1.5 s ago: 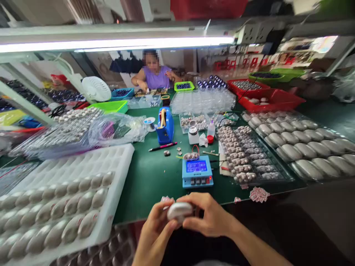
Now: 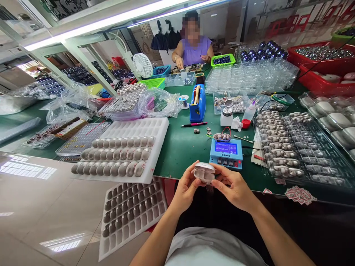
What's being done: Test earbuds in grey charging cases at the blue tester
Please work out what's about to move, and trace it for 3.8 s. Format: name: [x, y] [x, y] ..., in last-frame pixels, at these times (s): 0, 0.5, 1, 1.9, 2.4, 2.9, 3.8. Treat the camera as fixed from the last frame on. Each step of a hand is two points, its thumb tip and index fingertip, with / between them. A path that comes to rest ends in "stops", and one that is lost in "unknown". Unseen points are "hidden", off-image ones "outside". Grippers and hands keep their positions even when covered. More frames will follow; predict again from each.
grey earbud charging case: [204, 173] [203, 174] [215, 177] [190, 148] stops
left hand: [200, 178]/[199, 162] [201, 173]/[200, 164] [213, 184]/[211, 165] [187, 154]/[188, 147] stops
right hand: [212, 181]/[208, 166] [211, 182]/[208, 167] [215, 182]/[209, 167] [229, 133]/[227, 132] [227, 138]/[226, 139] [236, 141]/[243, 146] [228, 131]/[229, 133]

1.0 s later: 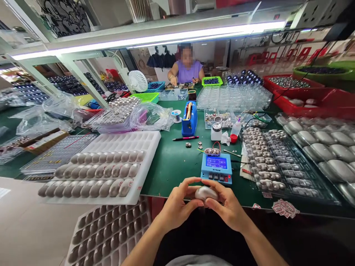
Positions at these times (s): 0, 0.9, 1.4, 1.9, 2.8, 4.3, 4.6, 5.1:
grey earbud charging case: [206, 194] [181, 163] [183, 163] [183, 163] [183, 163] [179, 162] [181, 163] [194, 180]
silver earbud: [209, 151] [209, 151] [209, 151] [209, 151] [209, 151] [183, 164] hidden hidden
silver earbud: [215, 151] [214, 151] [214, 151] [213, 151] [214, 151] [185, 162] hidden hidden
left hand: [205, 202]/[202, 181] [178, 170]/[180, 162] [179, 169]/[180, 162] [180, 169]/[181, 162] [179, 170]/[181, 162] [180, 169]/[177, 155] [177, 166]/[177, 157] [190, 187]/[188, 165]
right hand: [206, 200]/[200, 182] [219, 148]/[217, 147] [217, 153]/[216, 154] [224, 156]/[231, 160] [217, 146]/[218, 148] [189, 171]/[186, 165] [203, 188]/[197, 184] [195, 186]/[196, 172]

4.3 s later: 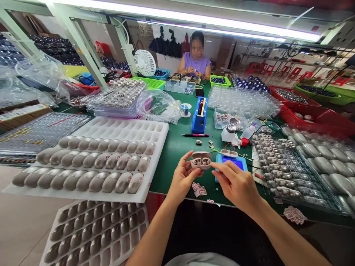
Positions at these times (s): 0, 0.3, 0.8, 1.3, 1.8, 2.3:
grey earbud charging case: [201, 160] [200, 162] [216, 182] [213, 177] [213, 177] [210, 177]
left hand: [201, 168]/[194, 153] [197, 165]/[194, 155] [214, 188]/[207, 164] [211, 183]/[203, 160] [213, 186]/[206, 160] [210, 182]/[208, 168]
right hand: [216, 172]/[210, 165] [223, 190]/[218, 186] [220, 189]/[217, 173] [219, 182]/[214, 171] [220, 178]/[215, 174] [253, 156]/[248, 157]

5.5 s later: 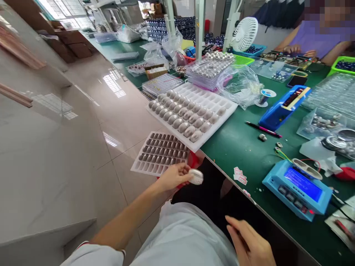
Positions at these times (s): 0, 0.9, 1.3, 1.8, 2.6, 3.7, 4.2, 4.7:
grey earbud charging case: [195, 177] [249, 195] [255, 202] [264, 198] [267, 192] [251, 155] stops
silver earbud: hidden hidden hidden [258, 195] [259, 190] [301, 162] stops
silver earbud: hidden hidden hidden [268, 204] [270, 198] [311, 169] stops
left hand: [192, 175]/[190, 173] [251, 194]/[243, 187] [255, 214]/[252, 187] [260, 209]/[256, 177] [261, 203]/[259, 173] [247, 158]/[247, 143] stops
right hand: [230, 230]/[223, 218] [265, 200]/[252, 182] [266, 204]/[259, 184] [283, 209]/[273, 202] [284, 204]/[274, 193] [319, 174]/[305, 161] [313, 163]/[306, 162] [312, 162]/[303, 161]

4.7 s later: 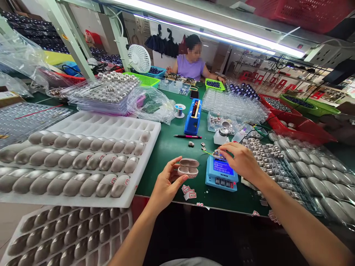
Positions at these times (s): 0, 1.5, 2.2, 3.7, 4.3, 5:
grey earbud charging case: [189, 168] [188, 169] [169, 160] [173, 164] stops
silver earbud: [217, 153] hidden [191, 174] [190, 179] [190, 179] hidden
silver earbud: [222, 155] hidden hidden [178, 165] [197, 160] [217, 155]
left hand: [186, 175]/[182, 159] [187, 179]/[183, 160] [173, 168]/[163, 156] [178, 172]/[171, 157] [176, 170]/[167, 155] [177, 170]/[167, 155]
right hand: [221, 151]/[218, 152] [198, 164]/[194, 164] [194, 172]/[195, 174] [177, 161]/[173, 160] [191, 148]/[191, 148] [223, 150]/[223, 150]

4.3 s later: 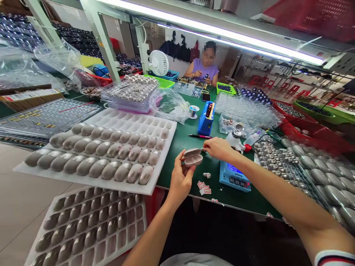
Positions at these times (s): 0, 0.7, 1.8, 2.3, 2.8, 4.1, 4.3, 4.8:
grey earbud charging case: [193, 157] [192, 158] [195, 155] [197, 159] [194, 157] [195, 159] [196, 158] [201, 165]
silver earbud: [213, 158] [232, 155] stops
silver earbud: [206, 146] [206, 146] [206, 146] [206, 146] [203, 148] [233, 155] [240, 157] [240, 157]
left hand: [195, 165]/[186, 151] [196, 165]/[186, 151] [197, 162]/[188, 150] [200, 166]/[192, 153] [197, 165]/[189, 152] [198, 166]/[189, 152] [199, 165]/[190, 152] [205, 170]/[198, 158]
right hand: [206, 147]/[206, 147] [239, 150]/[239, 150] [250, 158]/[248, 157] [238, 154]/[237, 152] [204, 149]/[202, 149] [235, 152]/[235, 150] [238, 181]/[233, 178] [232, 204]/[227, 202]

